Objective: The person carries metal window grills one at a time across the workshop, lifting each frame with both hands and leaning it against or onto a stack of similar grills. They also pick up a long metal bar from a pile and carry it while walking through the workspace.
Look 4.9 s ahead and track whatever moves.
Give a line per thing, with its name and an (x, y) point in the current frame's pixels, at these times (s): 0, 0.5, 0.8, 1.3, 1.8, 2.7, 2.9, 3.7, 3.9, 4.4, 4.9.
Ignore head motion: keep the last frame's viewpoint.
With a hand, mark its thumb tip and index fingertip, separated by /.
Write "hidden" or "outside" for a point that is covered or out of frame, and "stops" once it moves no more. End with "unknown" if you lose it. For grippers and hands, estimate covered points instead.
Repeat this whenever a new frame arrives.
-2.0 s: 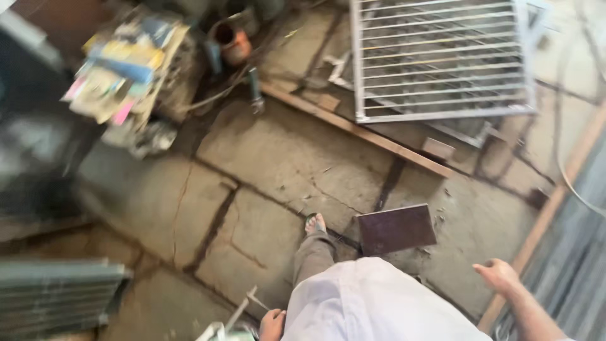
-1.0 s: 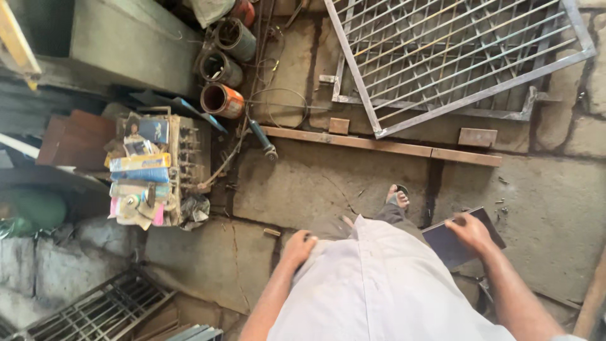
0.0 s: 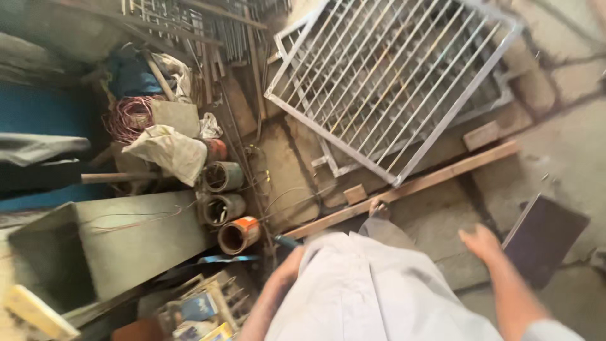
metal window grill with parallel bars: (393, 81) (393, 81) (393, 81) (393, 81) (352, 96) (355, 30) outside outside outside outside outside
left hand: (324, 263)/(329, 262) (287, 223)/(289, 207) (264, 190)/(274, 174) (237, 184)/(247, 182) (240, 186)/(244, 182) (265, 124)/(269, 107) (287, 17)/outside outside outside outside outside
right hand: (450, 224)/(475, 214) (357, 190)/(368, 169) (335, 189)/(349, 175) (322, 160)/(332, 141) (326, 157)/(331, 142) (321, 111)/(334, 94) (350, 58)/(373, 37) outside outside outside outside

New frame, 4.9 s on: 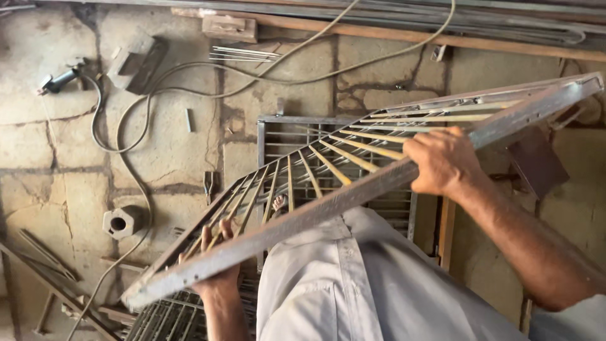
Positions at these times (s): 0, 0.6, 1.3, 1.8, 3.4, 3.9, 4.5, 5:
metal window grill with parallel bars: (346, 163) (340, 174) (387, 113) (428, 31) outside outside (556, 29) (592, 5)
left hand: (180, 257)/(209, 228) (205, 246)/(215, 249) (226, 80)/(263, 80) outside outside unknown
right hand: (414, 167)/(415, 156) (428, 200)/(428, 188) (457, 207)/(466, 194) (453, 195)/(463, 194) outside/(593, 16) outside outside outside

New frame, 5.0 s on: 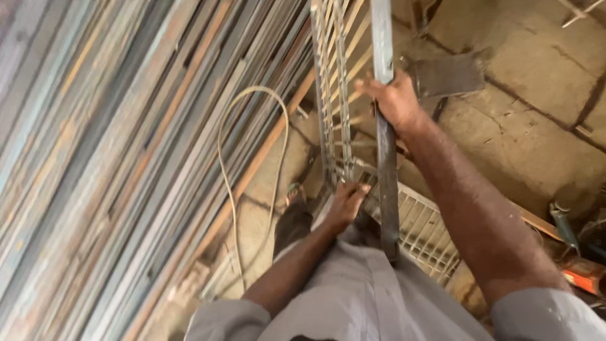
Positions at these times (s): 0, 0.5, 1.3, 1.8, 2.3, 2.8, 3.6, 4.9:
metal window grill with parallel bars: (350, 99) (350, 111) (337, 10) outside outside outside outside outside
left hand: (367, 187)/(368, 189) (364, 179)/(361, 172) (365, 59)/(372, 85) outside outside outside outside outside
right hand: (360, 84)/(371, 81) (355, 79)/(361, 65) outside outside outside outside outside outside

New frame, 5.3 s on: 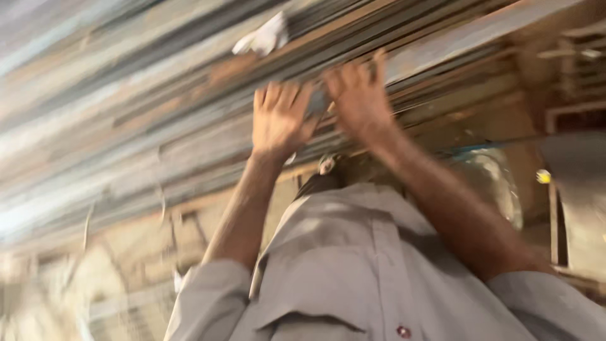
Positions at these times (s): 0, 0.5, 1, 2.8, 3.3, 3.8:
metal window grill with parallel bars: (350, 95) (306, 110) (328, 122) (472, 9) (494, 9) outside
left hand: (317, 120)/(308, 96) (212, 161)/(233, 161) (222, 168)/(237, 165) (353, 7)/(351, 12) outside outside
right hand: (342, 111)/(329, 72) (341, 105)/(343, 81) (351, 146)/(353, 141) unknown

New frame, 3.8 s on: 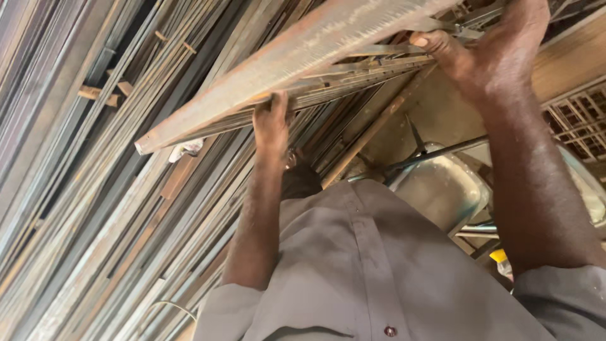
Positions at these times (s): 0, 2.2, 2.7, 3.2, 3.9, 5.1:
metal window grill with parallel bars: (350, 64) (421, 62) (458, 82) (481, 99) (517, 136) (523, 126)
left hand: (278, 97)/(286, 98) (321, 56)/(328, 56) (386, 63)/(385, 71) (445, 74)/(431, 83) (475, 117)/(457, 118) (458, 78)/(444, 83)

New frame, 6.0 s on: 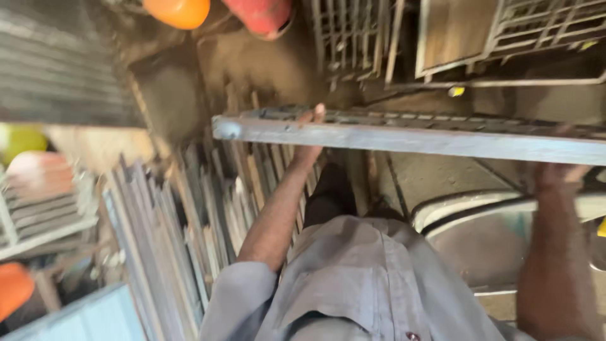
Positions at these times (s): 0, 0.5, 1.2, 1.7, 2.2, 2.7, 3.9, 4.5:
metal window grill with parallel bars: (421, 131) (417, 100) (419, 103) (417, 118) (410, 112) (407, 120) (411, 107) (486, 101)
left hand: (322, 108)/(319, 127) (323, 71)/(323, 78) (306, 75)/(311, 83) (257, 79)/(266, 94) (254, 84)/(262, 96) (255, 87)/(263, 97) (282, 107)/(291, 112) (332, 97)/(349, 100)
right hand: (544, 136)/(566, 119) (523, 114)/(561, 88) (530, 114)/(510, 126) (538, 130)/(512, 125) (539, 125)/(514, 123) (517, 120)/(496, 121) (548, 82)/(531, 90) outside/(591, 88)

